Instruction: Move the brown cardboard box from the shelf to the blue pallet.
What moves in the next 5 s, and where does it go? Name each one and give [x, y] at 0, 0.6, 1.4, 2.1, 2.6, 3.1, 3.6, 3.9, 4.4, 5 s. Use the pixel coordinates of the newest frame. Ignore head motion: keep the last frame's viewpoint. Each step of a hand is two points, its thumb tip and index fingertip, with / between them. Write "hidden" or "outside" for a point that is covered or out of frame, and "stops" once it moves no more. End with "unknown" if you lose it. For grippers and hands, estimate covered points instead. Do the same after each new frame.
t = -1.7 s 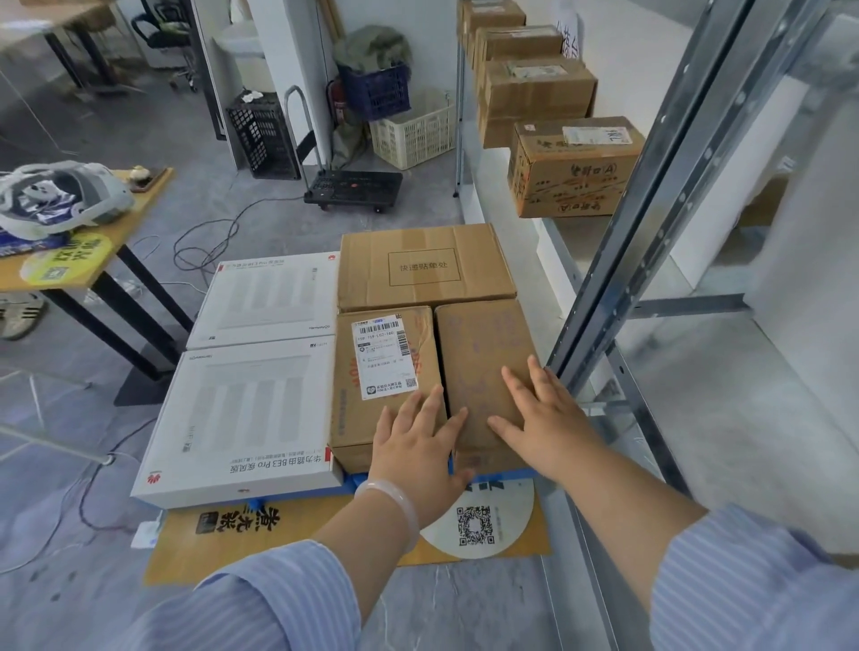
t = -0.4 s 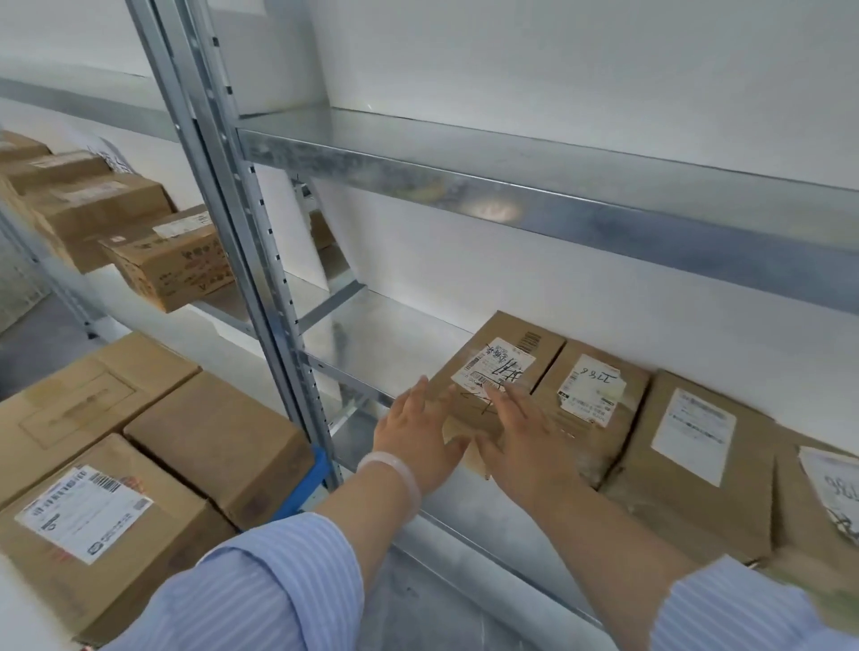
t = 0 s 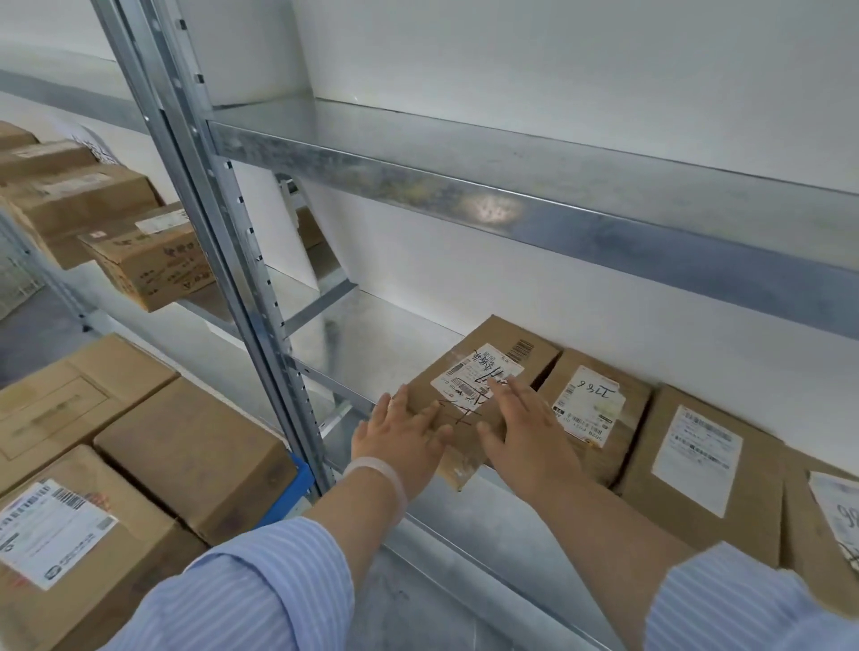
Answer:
long cardboard box with scribbled label: [476, 389] [439, 381] [166, 388] outside outside outside outside stops
left hand: [447, 423]/[435, 397] [389, 392]/[371, 363] [75, 421]/[9, 398] outside outside outside outside [122, 484]/[86, 416] [515, 500]/[498, 419] [570, 453]/[559, 399]
right hand: [480, 418]/[492, 374] [475, 359]/[489, 328] [216, 357]/[234, 303] outside outside outside outside [123, 519]/[163, 416] [532, 516]/[572, 441] [593, 475]/[624, 424]

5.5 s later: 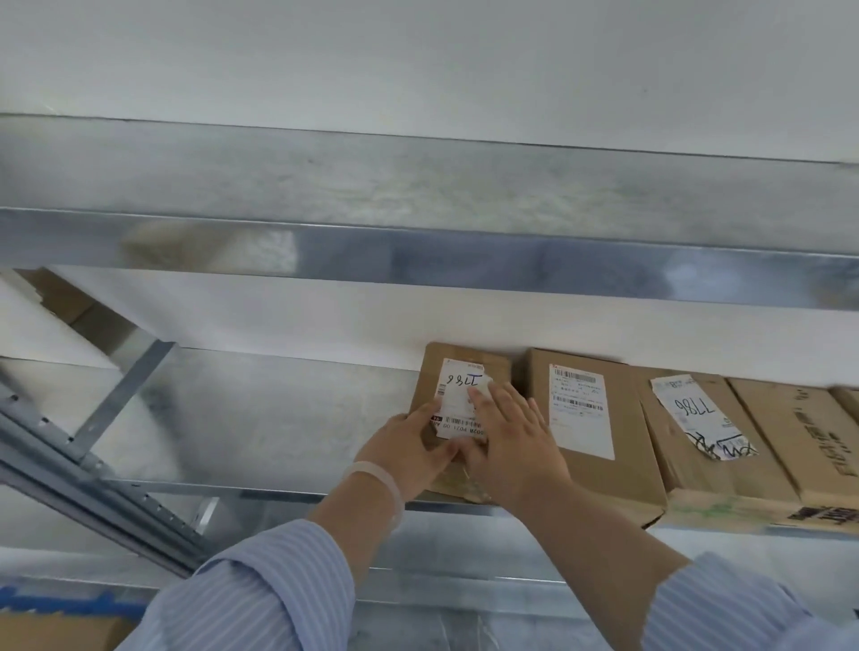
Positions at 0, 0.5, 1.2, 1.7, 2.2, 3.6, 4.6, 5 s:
small cardboard box with yellow-marked label: [462, 409] [408, 402] [169, 519] outside outside outside outside outside
left hand: [457, 435]/[439, 394] [406, 424]/[381, 387] [176, 554]/[77, 537] outside outside outside [307, 485]/[265, 412] [575, 440]/[544, 383]
right hand: [460, 428]/[473, 378] [411, 420]/[428, 378] [192, 519]/[169, 462] outside outside outside [321, 499]/[337, 408] [595, 433]/[605, 374]

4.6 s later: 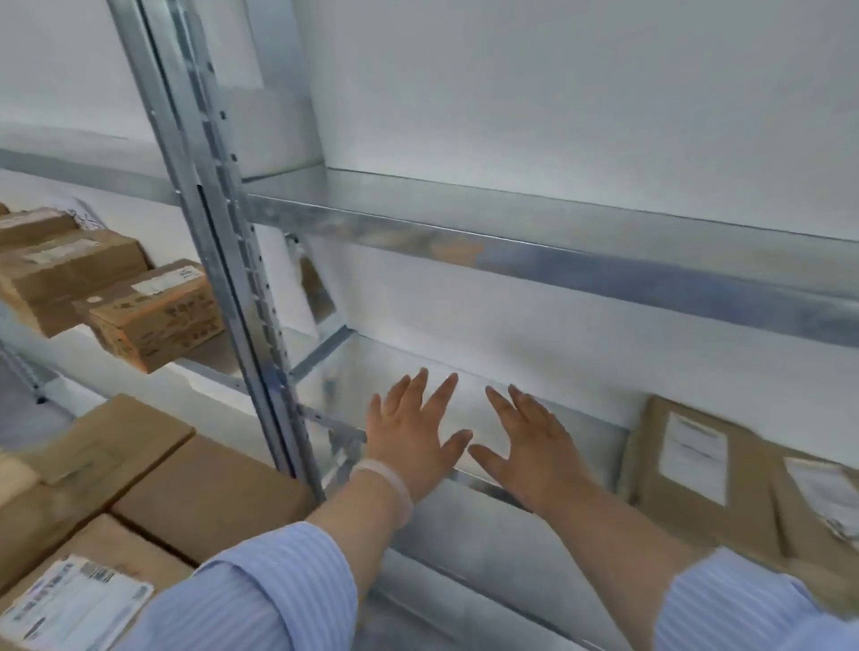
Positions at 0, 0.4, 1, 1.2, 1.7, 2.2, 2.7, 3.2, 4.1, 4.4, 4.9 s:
cardboard box with clean white label: [701, 472] [701, 472] [672, 476] [635, 469] [481, 444] [212, 427] [149, 412] [123, 398] [90, 417] stops
left hand: [467, 423]/[449, 367] [691, 471]/[667, 417] [671, 483]/[634, 437] [640, 482]/[603, 435] [490, 461]/[446, 419] [206, 452]/[143, 415] [112, 458]/[67, 419] [71, 444]/[20, 419] [72, 448]/[20, 426] [65, 446]/[13, 431] [84, 439]/[32, 411]
right hand: [472, 438]/[492, 383] [713, 472]/[733, 426] [682, 476]/[691, 427] [649, 473]/[659, 430] [494, 451]/[500, 395] [219, 428]/[234, 360] [148, 400]/[156, 348] [117, 381]/[114, 345] [85, 404]/[75, 369] [78, 437]/[60, 398] [108, 448]/[80, 387]

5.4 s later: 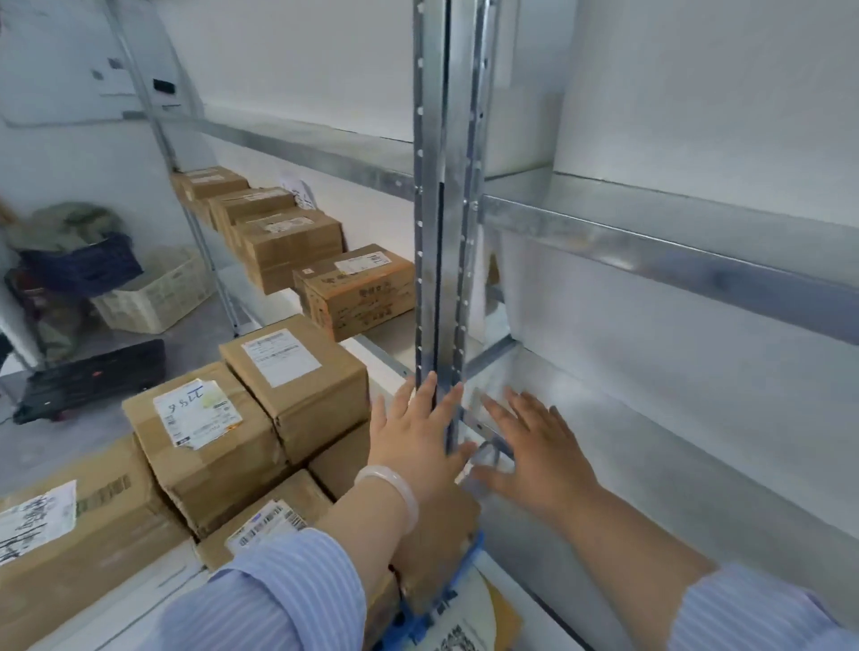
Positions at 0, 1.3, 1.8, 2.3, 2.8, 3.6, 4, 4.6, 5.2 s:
cardboard box labeled 7786 with green print: outside outside outside outside [795, 577] [333, 529] [295, 528] [294, 534] [283, 527]
left hand: [473, 435]/[458, 375] outside outside outside [855, 621]/[786, 534] [325, 579]/[267, 529] [283, 562]/[220, 526] [282, 566]/[220, 535] [398, 496]/[364, 432]
right hand: [470, 461]/[485, 390] outside outside outside outside [365, 561]/[365, 470] [316, 534]/[312, 461] [312, 539]/[306, 467] [420, 527]/[427, 443]

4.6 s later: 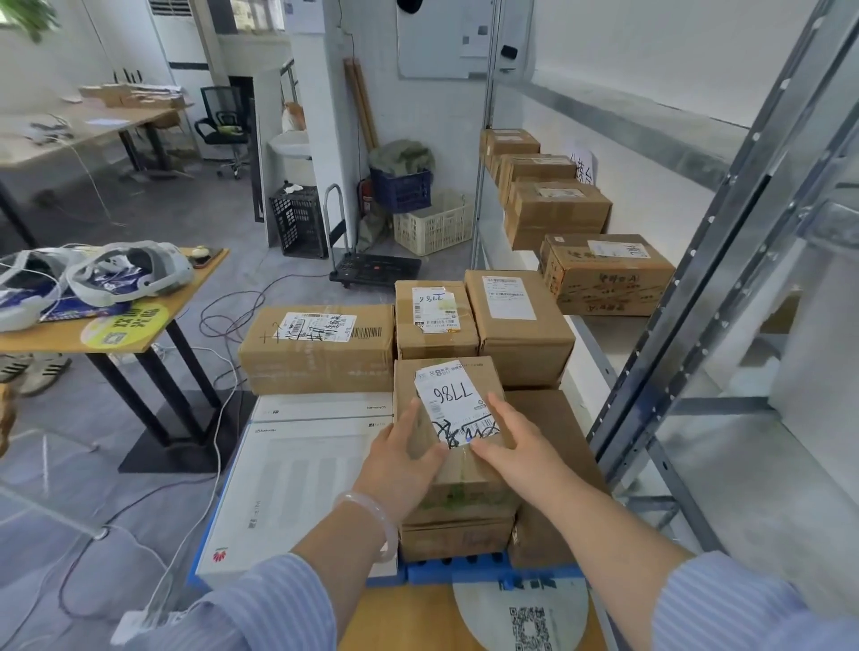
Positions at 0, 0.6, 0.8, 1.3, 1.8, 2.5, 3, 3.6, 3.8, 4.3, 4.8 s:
left hand: [442, 439]/[415, 393] [552, 448]/[549, 381] [649, 529]/[661, 453] outside unknown
right hand: [469, 436]/[488, 386] [558, 487]/[600, 427] [636, 586]/[704, 520] outside unknown

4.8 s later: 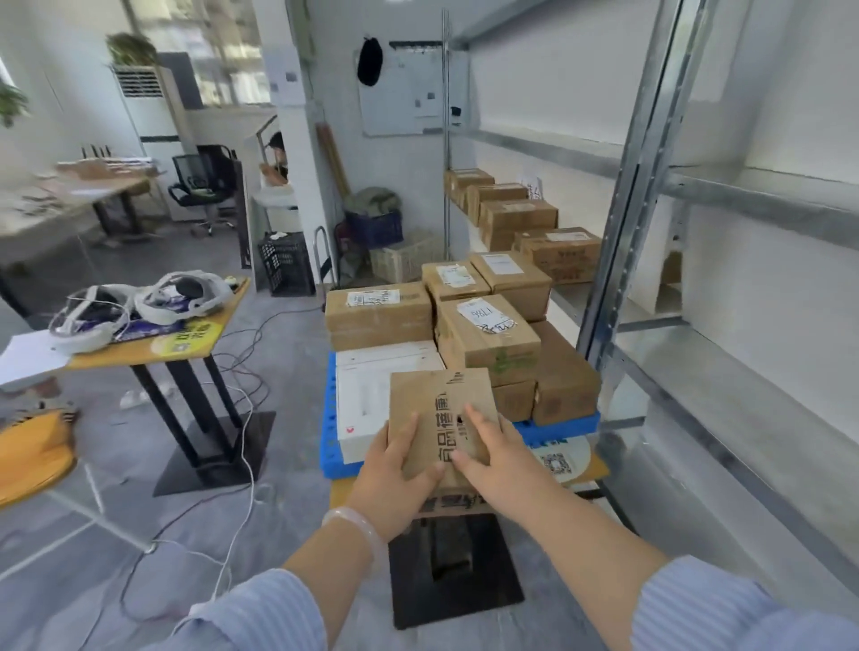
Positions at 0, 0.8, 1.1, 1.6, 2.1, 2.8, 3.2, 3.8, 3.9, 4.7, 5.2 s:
cardboard box with black Chinese lettering: [444, 432] [410, 391] [413, 389] [410, 379] [410, 374] [410, 374] [410, 374] hidden hidden hidden hidden
left hand: [441, 461]/[414, 408] [407, 394]/[385, 368] [409, 393]/[388, 366] [405, 393]/[389, 363] [413, 397]/[394, 361] [437, 407]/[430, 356] [588, 523]/[599, 447] unknown
right hand: [450, 449]/[467, 397] [414, 388]/[424, 358] [417, 389]/[427, 358] [413, 410]/[416, 368] [418, 411]/[418, 357] [429, 430]/[446, 369] [574, 563]/[636, 494] unknown

